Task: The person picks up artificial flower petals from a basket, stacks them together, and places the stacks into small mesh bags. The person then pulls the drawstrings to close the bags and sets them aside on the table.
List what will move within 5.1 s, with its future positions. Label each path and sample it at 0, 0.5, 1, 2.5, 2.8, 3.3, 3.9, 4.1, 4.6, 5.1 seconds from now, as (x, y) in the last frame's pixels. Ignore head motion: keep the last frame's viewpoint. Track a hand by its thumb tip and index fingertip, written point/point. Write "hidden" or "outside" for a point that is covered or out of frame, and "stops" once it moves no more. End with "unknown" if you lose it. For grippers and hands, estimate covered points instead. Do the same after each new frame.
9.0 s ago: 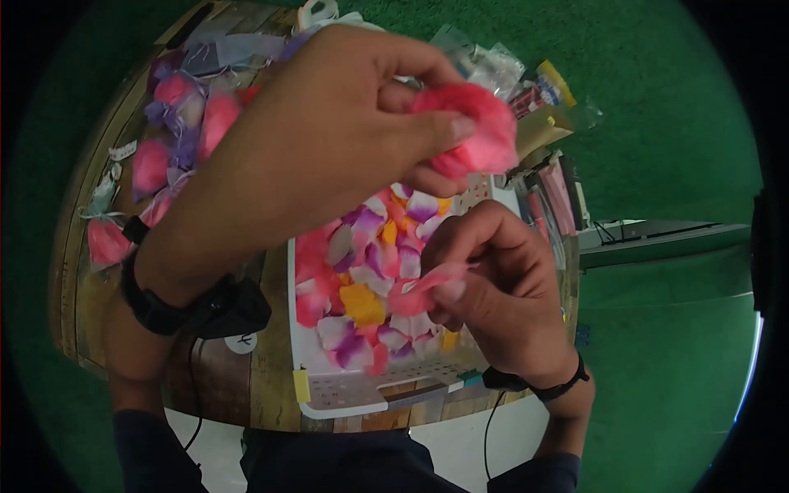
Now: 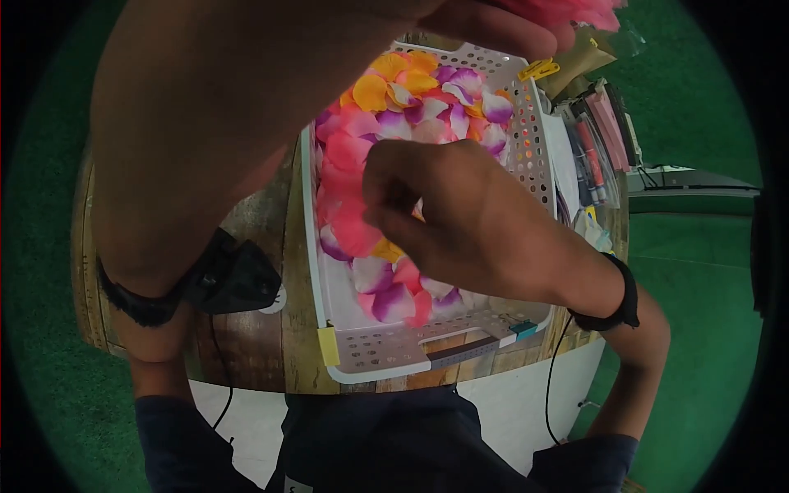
stack of pink petals: hidden hidden hidden (557, 94) (539, 83) (519, 83) (554, 108) (545, 102) (532, 100) (543, 95)
pink fabric petal: (357, 229) (423, 304) (521, 335) hidden hidden (548, 233) hidden hidden hidden hidden
right hand: (391, 216)/(397, 201) (447, 273)/(423, 272) (541, 293)/(560, 272) (582, 139)/(613, 117) (571, 120)/(596, 102) (594, 205)/(623, 190) (574, 157)/(604, 128) (569, 151)/(600, 126) (554, 148)/(583, 121) (561, 117)/(559, 93)

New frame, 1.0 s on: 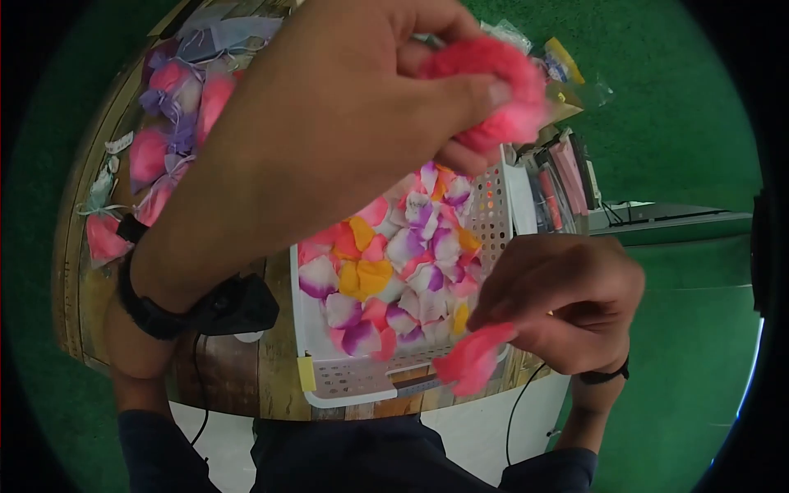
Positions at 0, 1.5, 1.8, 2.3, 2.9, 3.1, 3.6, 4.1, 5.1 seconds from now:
stack of pink petals: hidden (510, 171) (497, 161) (482, 159) (507, 181) (500, 176) (491, 172) (499, 170) (523, 172)
pink fabric petal: (472, 357) hidden hidden (494, 280) hidden hidden hidden hidden hidden
right hand: (487, 326)/(503, 310) (529, 204)/(556, 186) (522, 188)/(544, 173) (533, 258)/(556, 247) (521, 219)/(550, 193) (517, 214)/(546, 192) (506, 211)/(532, 188) (513, 187)/(515, 164) (537, 196)/(535, 158)

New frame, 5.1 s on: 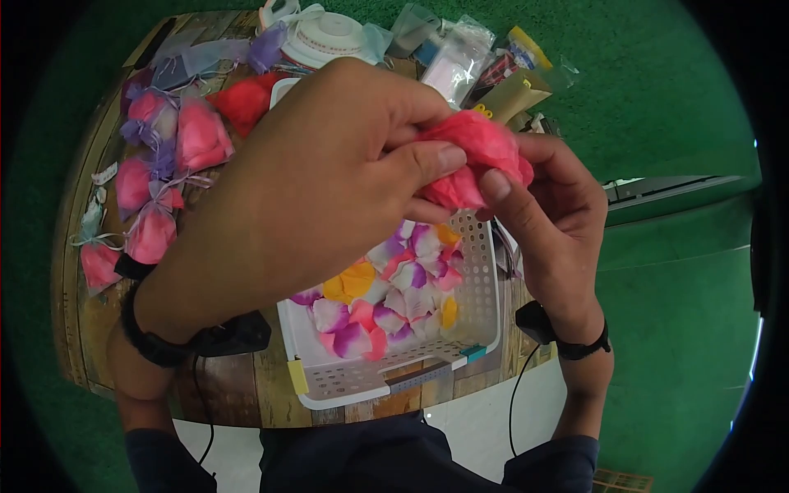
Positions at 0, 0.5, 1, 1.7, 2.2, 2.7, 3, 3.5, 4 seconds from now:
stack of pink petals: (475, 158) (466, 156) (474, 161) (454, 136) (461, 161) (480, 160) (488, 148) (516, 178) (519, 243)
pink fabric petal: hidden hidden hidden (524, 220) (504, 185) (514, 187) (528, 180) (544, 261) hidden
left hand: (469, 154)/(475, 150) (451, 168)/(451, 158) (465, 148)/(484, 151) (444, 130)/(444, 115) (444, 179)/(459, 138) (500, 192)/(492, 140) (514, 176)/(497, 128) (515, 194)/(519, 155) (530, 254)/(536, 221)
right hand: (490, 179)/(486, 144) (469, 171)/(473, 143) (518, 169)/(497, 149) (559, 207)/(531, 190) (491, 177)/(485, 172) (485, 164)/(503, 171) (503, 162)/(516, 168) (559, 265)/(573, 197) (514, 263)/(519, 233)

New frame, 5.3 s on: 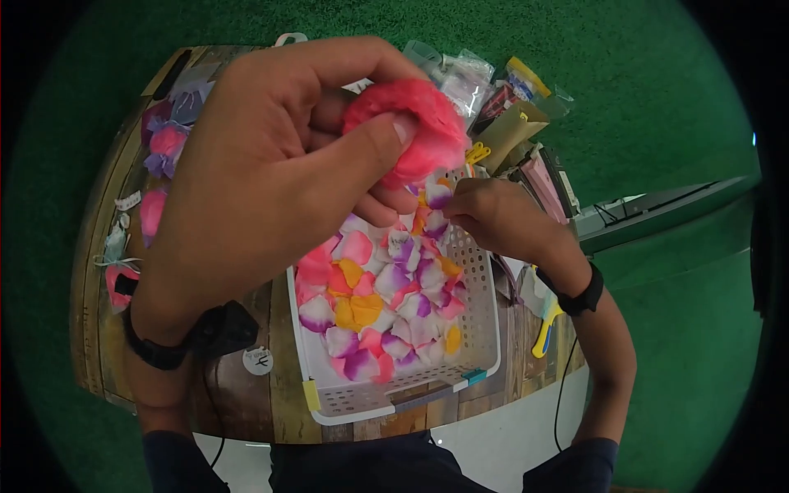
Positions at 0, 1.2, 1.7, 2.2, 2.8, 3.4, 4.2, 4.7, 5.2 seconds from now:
stack of pink petals: (413, 129) (408, 127) hidden hidden (430, 182) (427, 185) hidden hidden (371, 103)
pink fabric petal: hidden hidden hidden (404, 181) (443, 187) hidden hidden hidden hidden
pink fabric petal: hidden hidden hidden hidden hidden hidden (311, 244) (316, 247) (364, 219)
right hand: (460, 221)/(450, 215) (434, 213)/(429, 196) (341, 221)/(344, 208) (382, 203)/(401, 193) (462, 218)/(447, 195) (453, 243)/(445, 195) (328, 242)/(341, 228) (330, 241)/(340, 237) (367, 230)/(376, 204)

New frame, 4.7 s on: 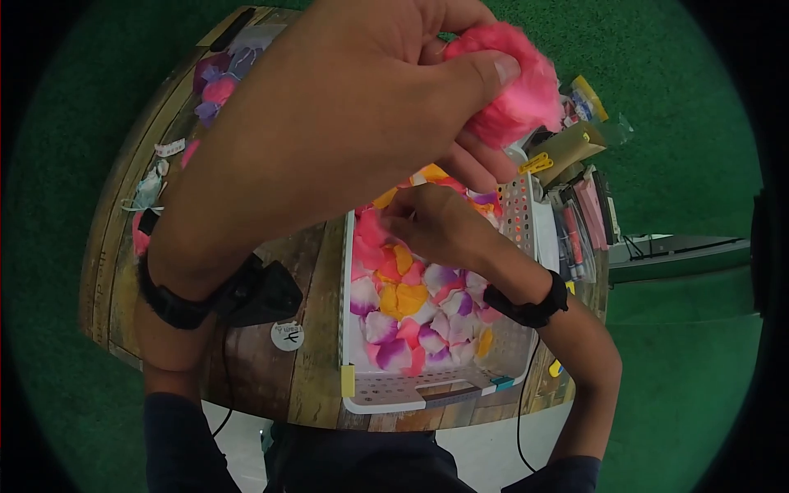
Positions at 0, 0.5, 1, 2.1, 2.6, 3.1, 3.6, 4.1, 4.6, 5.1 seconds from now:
stack of pink petals: hidden (500, 94) (512, 187) (521, 238) (528, 252) (528, 272) (528, 278) (527, 262) (528, 274) (527, 263)
pink fabric petal: (372, 227) (445, 208) (569, 224) (521, 261) (528, 280) (535, 286) (542, 291) (548, 296) (543, 278) hidden
right hand: (389, 224)/(399, 222) (445, 219)/(457, 195) (571, 244)/(575, 220) (528, 269)/(532, 255) (533, 288)/(540, 279) (531, 306)/(529, 298) (532, 307)/(529, 300) (547, 300)/(560, 292) (540, 297)/(554, 271) (540, 290)/(551, 270)

